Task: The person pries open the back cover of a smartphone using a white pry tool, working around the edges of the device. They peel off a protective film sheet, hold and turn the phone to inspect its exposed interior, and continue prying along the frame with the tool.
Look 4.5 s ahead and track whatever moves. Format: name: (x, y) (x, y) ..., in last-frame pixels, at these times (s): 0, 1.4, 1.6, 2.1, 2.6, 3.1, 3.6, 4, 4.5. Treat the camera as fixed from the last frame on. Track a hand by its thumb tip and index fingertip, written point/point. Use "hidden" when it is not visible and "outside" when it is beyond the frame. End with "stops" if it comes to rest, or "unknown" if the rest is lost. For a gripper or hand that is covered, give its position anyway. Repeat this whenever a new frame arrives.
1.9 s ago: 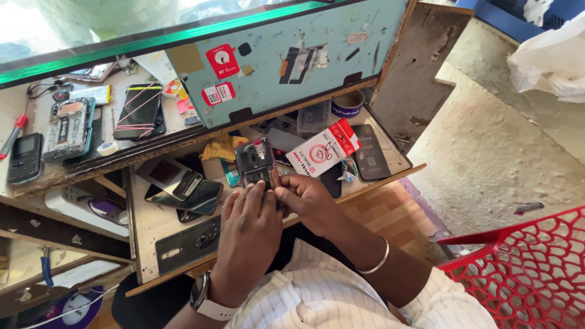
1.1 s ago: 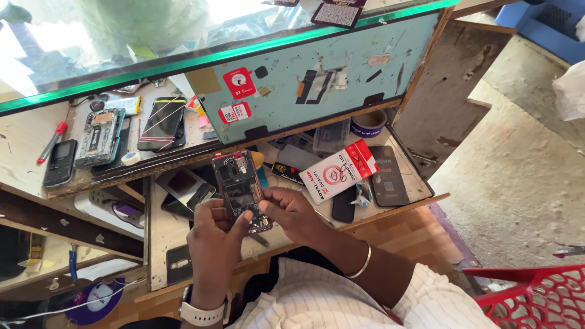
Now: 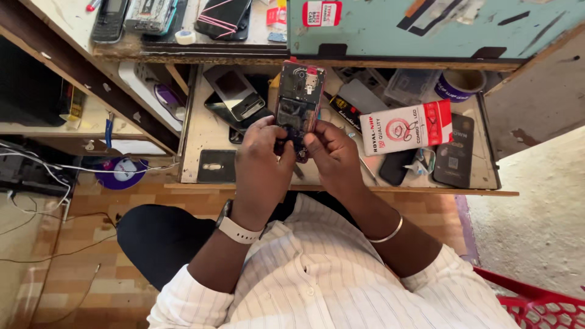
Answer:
opened red-framed smartphone: (297, 111) (273, 117) (275, 118) (266, 119) (264, 120) stops
left hand: (290, 142)/(281, 133) (292, 149)/(284, 129) (290, 151)/(284, 129) (291, 148)/(283, 133) (286, 148)/(275, 138) (284, 146)/(276, 143) (289, 153)/(279, 144) (288, 155)/(281, 151) (290, 156)/(277, 154)
right hand: (308, 138)/(300, 126) (302, 159)/(293, 133) (301, 161)/(295, 139) (296, 164)/(286, 138) (296, 166)/(284, 137) (291, 167)/(281, 138) stops

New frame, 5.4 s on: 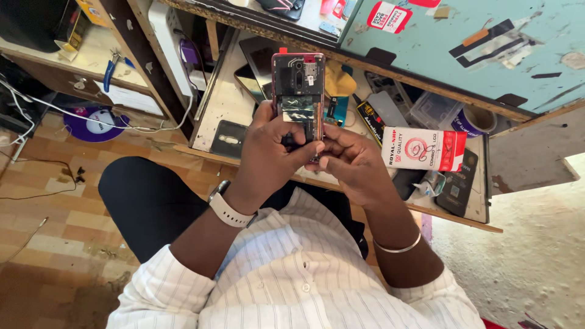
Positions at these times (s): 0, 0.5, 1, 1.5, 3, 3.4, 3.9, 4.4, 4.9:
opened red-framed smartphone: (298, 105) (290, 104) (297, 108) (312, 121) (354, 154) (351, 153) (348, 154) (347, 152) (344, 146)
left hand: (322, 147)/(299, 138) (315, 148)/(295, 138) (315, 151)/(305, 139) (317, 155)/(312, 133) (347, 166)/(358, 164) (348, 171)/(356, 164) (347, 173)/(354, 162) (347, 175)/(354, 159) (349, 173)/(353, 156)
right hand: (322, 159)/(313, 126) (310, 152)/(302, 129) (310, 157)/(304, 133) (328, 172)/(331, 132) (353, 191)/(362, 186) (351, 190)/(360, 181) (352, 192)/(361, 186) (359, 190)/(363, 184) (348, 198)/(364, 185)

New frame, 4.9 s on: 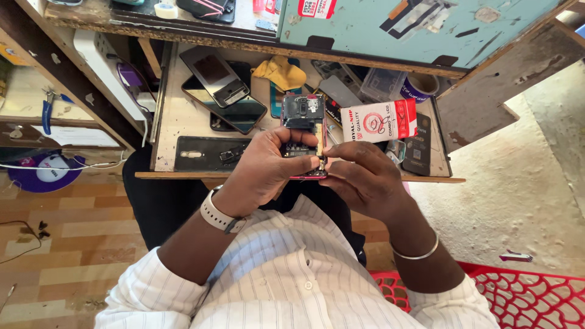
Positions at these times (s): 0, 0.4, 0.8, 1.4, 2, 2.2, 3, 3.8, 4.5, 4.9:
opened red-framed smartphone: (303, 135) (269, 114) (212, 112) (234, 118) (272, 114) (278, 117) (276, 116) (277, 116) (279, 117) (281, 111)
silver-white pen-shaped pry tool: (340, 147) (340, 147) (335, 144) (377, 142) (350, 156) (353, 161) (343, 160) (339, 163) stops
left hand: (314, 160)/(315, 143) (288, 148)/(281, 133) (237, 146)/(226, 131) (256, 152)/(250, 138) (293, 137)/(287, 123) (297, 135)/(291, 125) (295, 140)/(289, 128) (296, 136)/(284, 119) (294, 136)/(288, 121) (301, 141)/(292, 119)
right hand: (319, 183)/(329, 168) (346, 146)/(355, 134) (347, 156)/(345, 145) (347, 132)/(352, 136) (338, 135)/(326, 127) (332, 148)/(331, 142) (319, 157)/(320, 147) (314, 161)/(315, 153) stops

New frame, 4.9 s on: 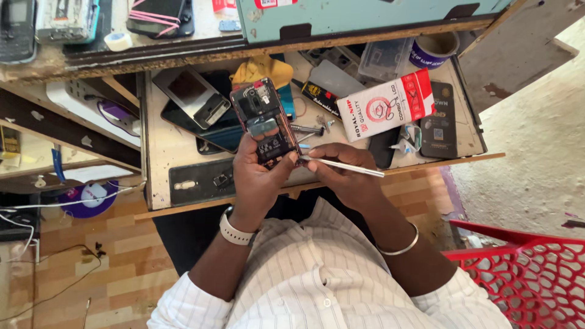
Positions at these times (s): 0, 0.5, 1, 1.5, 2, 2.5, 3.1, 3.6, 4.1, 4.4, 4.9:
opened red-framed smartphone: (265, 123) (266, 127) (261, 128) (259, 130) (258, 129) (257, 124) (248, 172) (252, 202) (252, 200) (255, 199) (252, 195)
silver-white pen-shaped pry tool: (342, 165) (339, 182) (326, 159) (322, 160) (322, 160) (329, 157) (361, 200) (370, 207) (373, 209) (377, 202) (380, 201)
left hand: (294, 152)/(279, 130) (293, 154)/(278, 129) (289, 157)/(275, 136) (283, 158)/(271, 140) (284, 156)/(247, 122) (287, 149)/(279, 125) (301, 181)/(292, 158) (314, 190)/(302, 168) (317, 195)/(304, 172) stops
right hand: (311, 165)/(313, 155) (308, 167)/(309, 153) (296, 160)/(295, 154) (294, 160)/(290, 155) (294, 158)/(290, 153) (300, 152)/(295, 140) (321, 172)/(327, 153) (331, 181)/(335, 160) (331, 180)/(334, 165) (331, 181)/(335, 167) (331, 183)/(332, 171)

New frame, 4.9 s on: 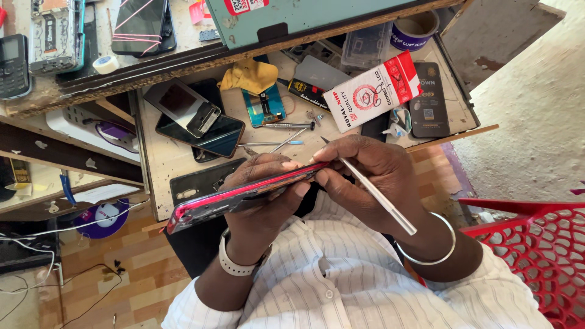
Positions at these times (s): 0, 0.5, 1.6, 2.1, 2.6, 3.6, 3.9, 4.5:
opened red-framed smartphone: (247, 196) (250, 190) (245, 184) (248, 191) (247, 205) (264, 223) (260, 213) (246, 186)
silver-white pen-shaped pry tool: (370, 186) (365, 186) (366, 187) (363, 186) (351, 205) (358, 217) (358, 211) (364, 201)
left hand: (307, 187)/(293, 168) (307, 185)/(290, 161) (299, 184)/(287, 164) (302, 183)/(289, 163) (302, 185)/(286, 163) (315, 197)/(298, 177) (311, 191)/(294, 169) (295, 185)/(285, 163)
right hand: (322, 175)/(321, 163) (320, 170)/(324, 155) (317, 179)/(318, 160) (318, 174)/(317, 156) (311, 171)/(323, 159) (316, 183)/(331, 172) (315, 176)/(332, 165) (326, 172)/(331, 162)

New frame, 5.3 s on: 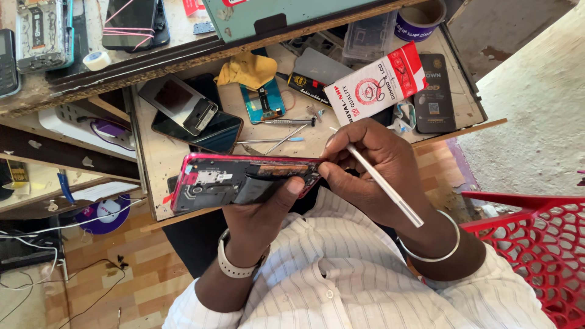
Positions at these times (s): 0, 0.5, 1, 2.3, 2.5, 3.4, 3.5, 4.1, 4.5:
opened red-framed smartphone: (247, 181) (259, 175) (254, 182) (254, 191) (251, 197) (253, 178) (254, 179) (251, 144) (259, 138)
silver-white pen-shaped pry tool: (378, 178) (388, 172) (392, 171) (384, 183) (387, 181) (377, 187) (377, 185) (363, 180) (372, 188)
left hand: (296, 184)/(288, 163) (307, 188)/(299, 165) (309, 187)/(299, 169) (313, 185)/(294, 172) (313, 187)/(293, 174) (310, 189)/(294, 168) (312, 190)/(295, 168) (303, 172)/(225, 130) (317, 168)/(201, 114)
right hand: (324, 169)/(333, 151) (331, 173)/(340, 158) (334, 173)/(341, 158) (331, 179)/(340, 160) (333, 180)/(342, 159) (329, 176)/(337, 160) (329, 175)/(338, 159) (325, 165)/(333, 149) (331, 164)/(345, 146)

